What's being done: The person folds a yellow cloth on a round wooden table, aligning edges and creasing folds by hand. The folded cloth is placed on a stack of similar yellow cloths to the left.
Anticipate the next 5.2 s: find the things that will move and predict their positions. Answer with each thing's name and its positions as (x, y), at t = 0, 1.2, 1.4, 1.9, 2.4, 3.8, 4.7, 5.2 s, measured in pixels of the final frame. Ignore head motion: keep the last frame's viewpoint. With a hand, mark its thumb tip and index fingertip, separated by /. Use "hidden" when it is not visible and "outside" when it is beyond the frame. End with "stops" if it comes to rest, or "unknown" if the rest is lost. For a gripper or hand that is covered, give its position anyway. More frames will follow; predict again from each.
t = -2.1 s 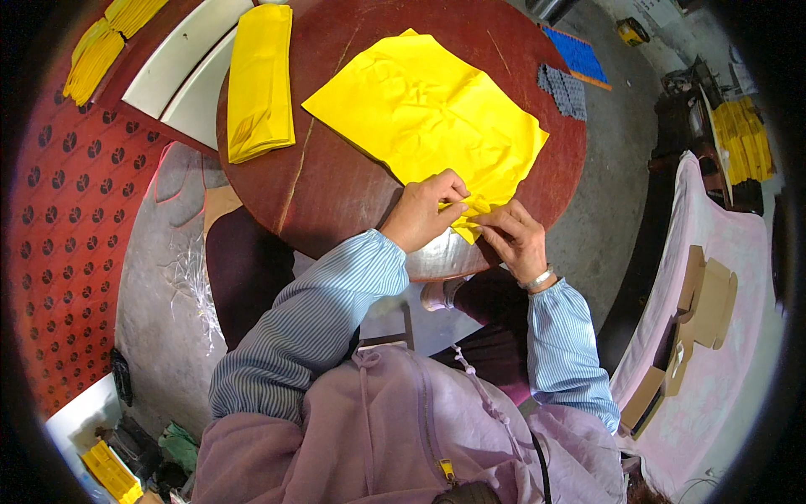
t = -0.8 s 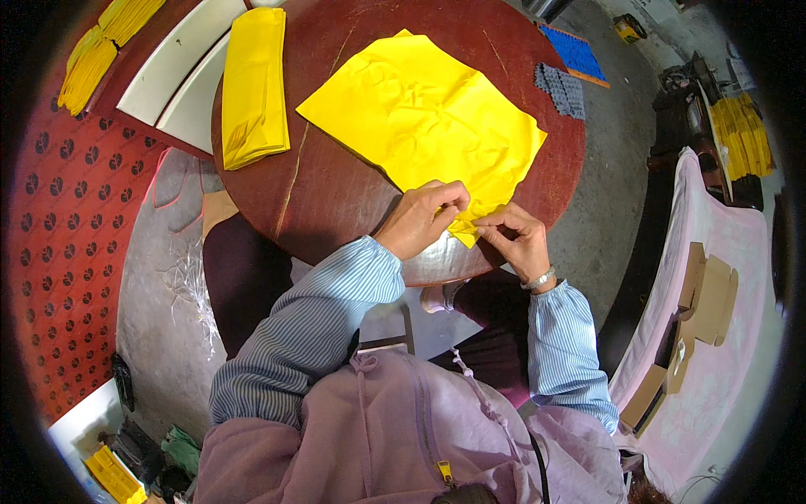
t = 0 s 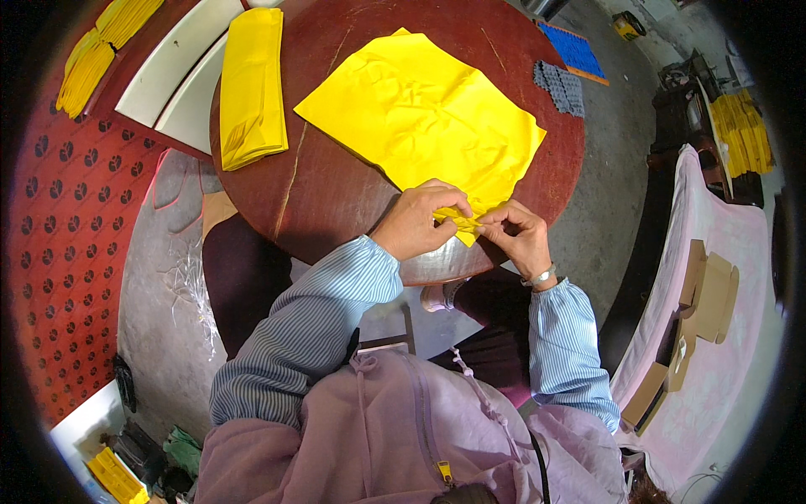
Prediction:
wrinkled yellow cloth: (424, 120) (425, 120) (426, 120) (426, 121) (424, 122) (421, 121) (429, 152) (434, 154)
left hand: (454, 223)/(461, 214) (454, 221)/(465, 209) (448, 219)/(458, 218) (446, 213)/(458, 215) (446, 221)/(460, 210) (445, 219)/(455, 217) (441, 257)/(449, 254) (436, 259)/(452, 253)
right hand: (479, 230)/(483, 223) (479, 221)/(484, 216) (479, 214)/(483, 210) (484, 236)/(481, 226) (480, 223)/(485, 220) (548, 156)/(549, 146) (469, 278)/(467, 267) (469, 272)/(473, 264)

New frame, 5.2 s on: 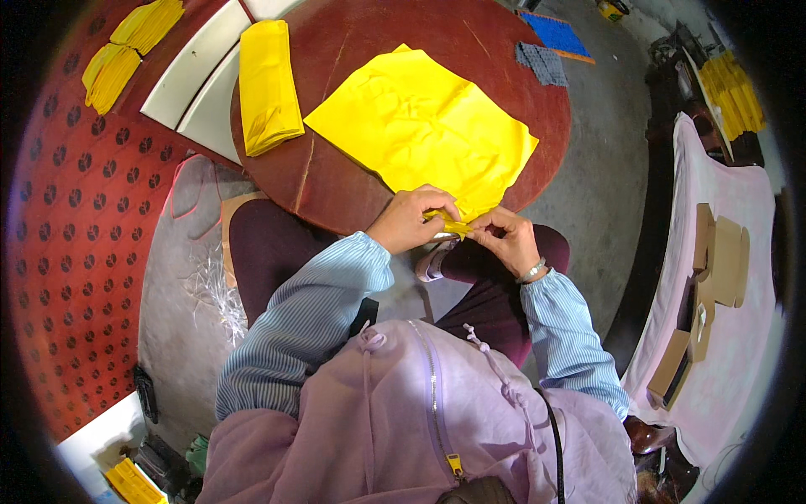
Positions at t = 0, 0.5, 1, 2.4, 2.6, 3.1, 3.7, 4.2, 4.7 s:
left hand: (437, 221)/(451, 215) (450, 220)/(451, 211) (453, 216)/(449, 205) (455, 217)/(458, 213) (456, 216)/(459, 214) (455, 216)/(458, 214) (456, 217)/(460, 214) stops

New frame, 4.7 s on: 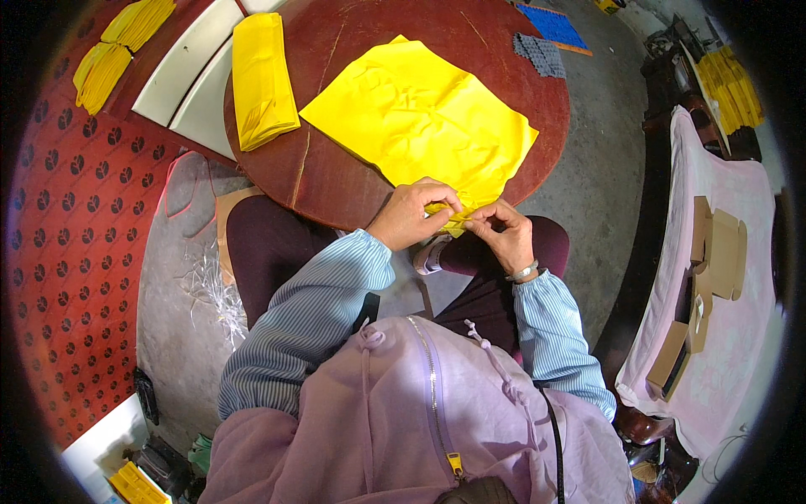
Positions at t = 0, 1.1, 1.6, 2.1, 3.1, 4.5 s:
wrinkled yellow cloth: (424, 121) (426, 122) (425, 121) (423, 116) (416, 99) (416, 117)
left hand: (448, 213)/(451, 208) (448, 213)/(454, 205) (447, 210)/(454, 203) (447, 199)/(452, 180) (420, 159)/(418, 143) (331, 184)/(353, 154)
right hand: (466, 225)/(473, 217) (477, 231)/(479, 212) (466, 221)/(474, 213) (485, 218)/(484, 180) (462, 154)/(460, 143) (499, 168)/(490, 156)

